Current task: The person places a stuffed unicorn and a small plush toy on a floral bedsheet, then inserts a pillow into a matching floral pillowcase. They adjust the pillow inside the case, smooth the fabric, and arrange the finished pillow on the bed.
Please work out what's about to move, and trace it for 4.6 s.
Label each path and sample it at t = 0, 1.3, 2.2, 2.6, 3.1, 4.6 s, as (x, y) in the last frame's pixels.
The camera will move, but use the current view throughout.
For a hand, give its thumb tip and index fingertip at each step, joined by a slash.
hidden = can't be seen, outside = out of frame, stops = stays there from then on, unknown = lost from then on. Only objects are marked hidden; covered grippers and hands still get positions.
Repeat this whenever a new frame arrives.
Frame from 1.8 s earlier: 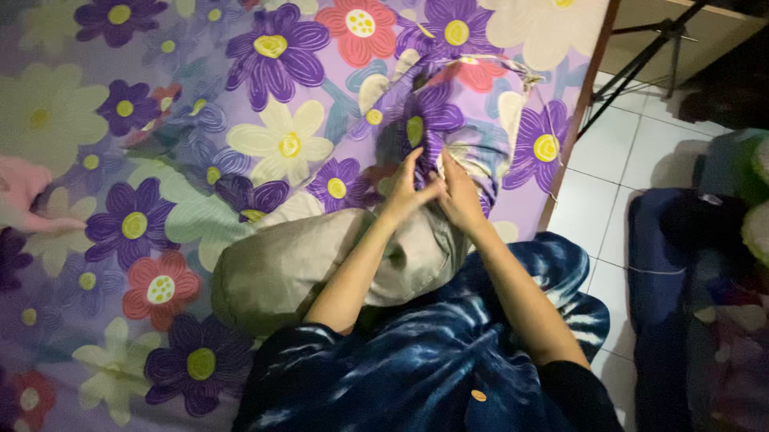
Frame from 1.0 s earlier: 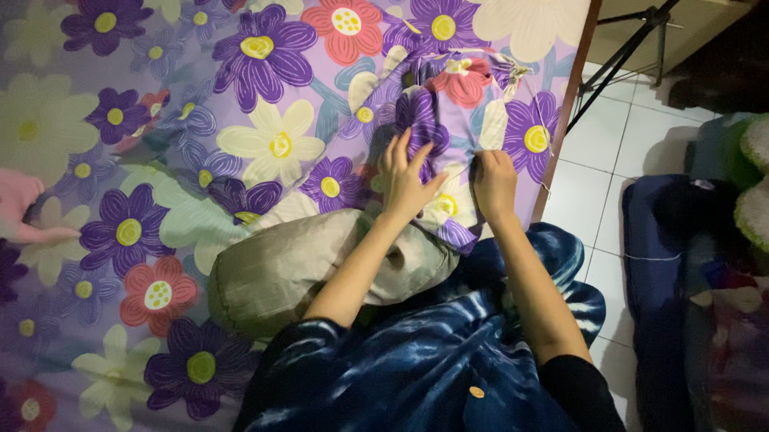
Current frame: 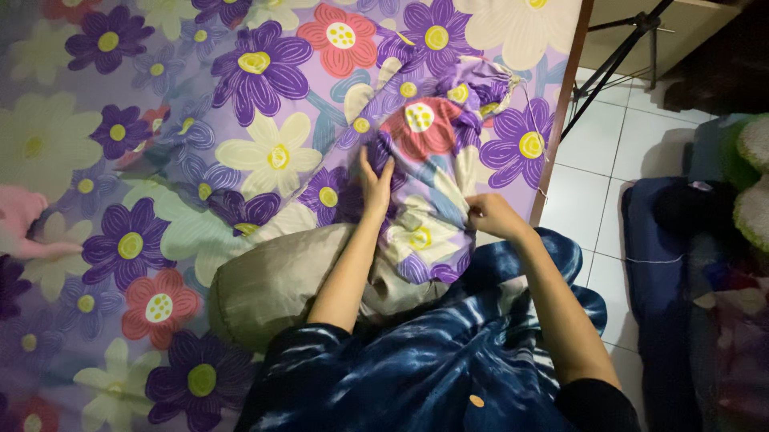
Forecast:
purple floral pillowcase: (435, 166) (464, 179) (479, 176) (473, 180) (463, 189) (461, 186)
left hand: (390, 161)/(365, 148) (427, 217)/(431, 204) (433, 216)/(435, 211) (420, 168)/(429, 144) (417, 207)/(419, 198) (432, 131)/(424, 138)
right hand: (474, 219)/(464, 213) (486, 187)/(483, 169) (494, 170)/(506, 152) (464, 234)/(459, 227) (489, 184)/(486, 165) (485, 203)/(485, 191)

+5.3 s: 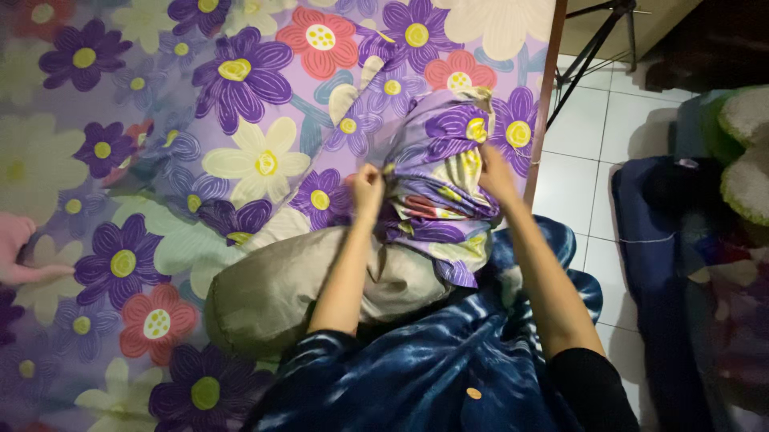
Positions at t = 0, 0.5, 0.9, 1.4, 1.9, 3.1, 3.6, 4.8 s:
purple floral pillowcase: (440, 182) (440, 186) (431, 181) (449, 194) (465, 191) (457, 193) (475, 210) (474, 195)
gray-beige bolster pillow: (320, 283) (301, 265) (307, 280) (317, 281) (324, 282) (315, 274) (312, 278) (321, 279)
left hand: (379, 171)/(378, 173) (432, 106)/(427, 92) (363, 105)/(332, 96) (454, 168)/(464, 153) (446, 238)/(450, 234) (408, 175)/(415, 173) (432, 177)/(434, 168) (415, 199)/(419, 180)
right hand: (470, 162)/(471, 143) (466, 182)/(473, 159) (477, 187)/(487, 168) (501, 213)/(494, 197) (507, 190)/(512, 181) (477, 169)/(475, 158) (501, 190)/(497, 177) (480, 221)/(484, 220)

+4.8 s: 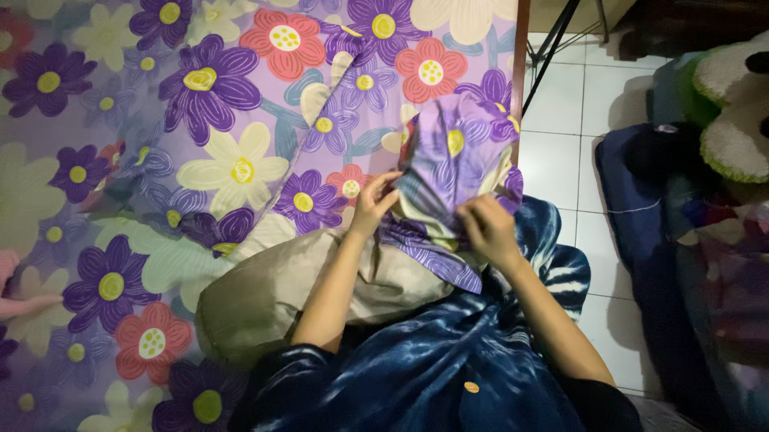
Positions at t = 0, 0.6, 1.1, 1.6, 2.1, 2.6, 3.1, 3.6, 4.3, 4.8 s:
purple floral pillowcase: (454, 186) (464, 186) (463, 187) (462, 183) (456, 185) (448, 195) (440, 192) (448, 193) (439, 205) (429, 214)
left hand: (397, 196)/(399, 176) (438, 165)/(439, 142) (447, 163)/(452, 154) (437, 179)/(429, 173) (409, 162)/(420, 150) (459, 152)/(456, 130) (438, 131)/(440, 118) (440, 141)/(443, 134) (415, 163)/(420, 156) (412, 149)/(415, 142)
right hand: (461, 211)/(465, 210) (454, 217)/(452, 210) (473, 190)/(471, 181) (474, 200)/(468, 187) (512, 165)/(518, 153) (482, 194)/(481, 172) (478, 208)/(471, 190) (489, 181)/(485, 166) (457, 179)/(452, 172) (471, 194)/(467, 183)

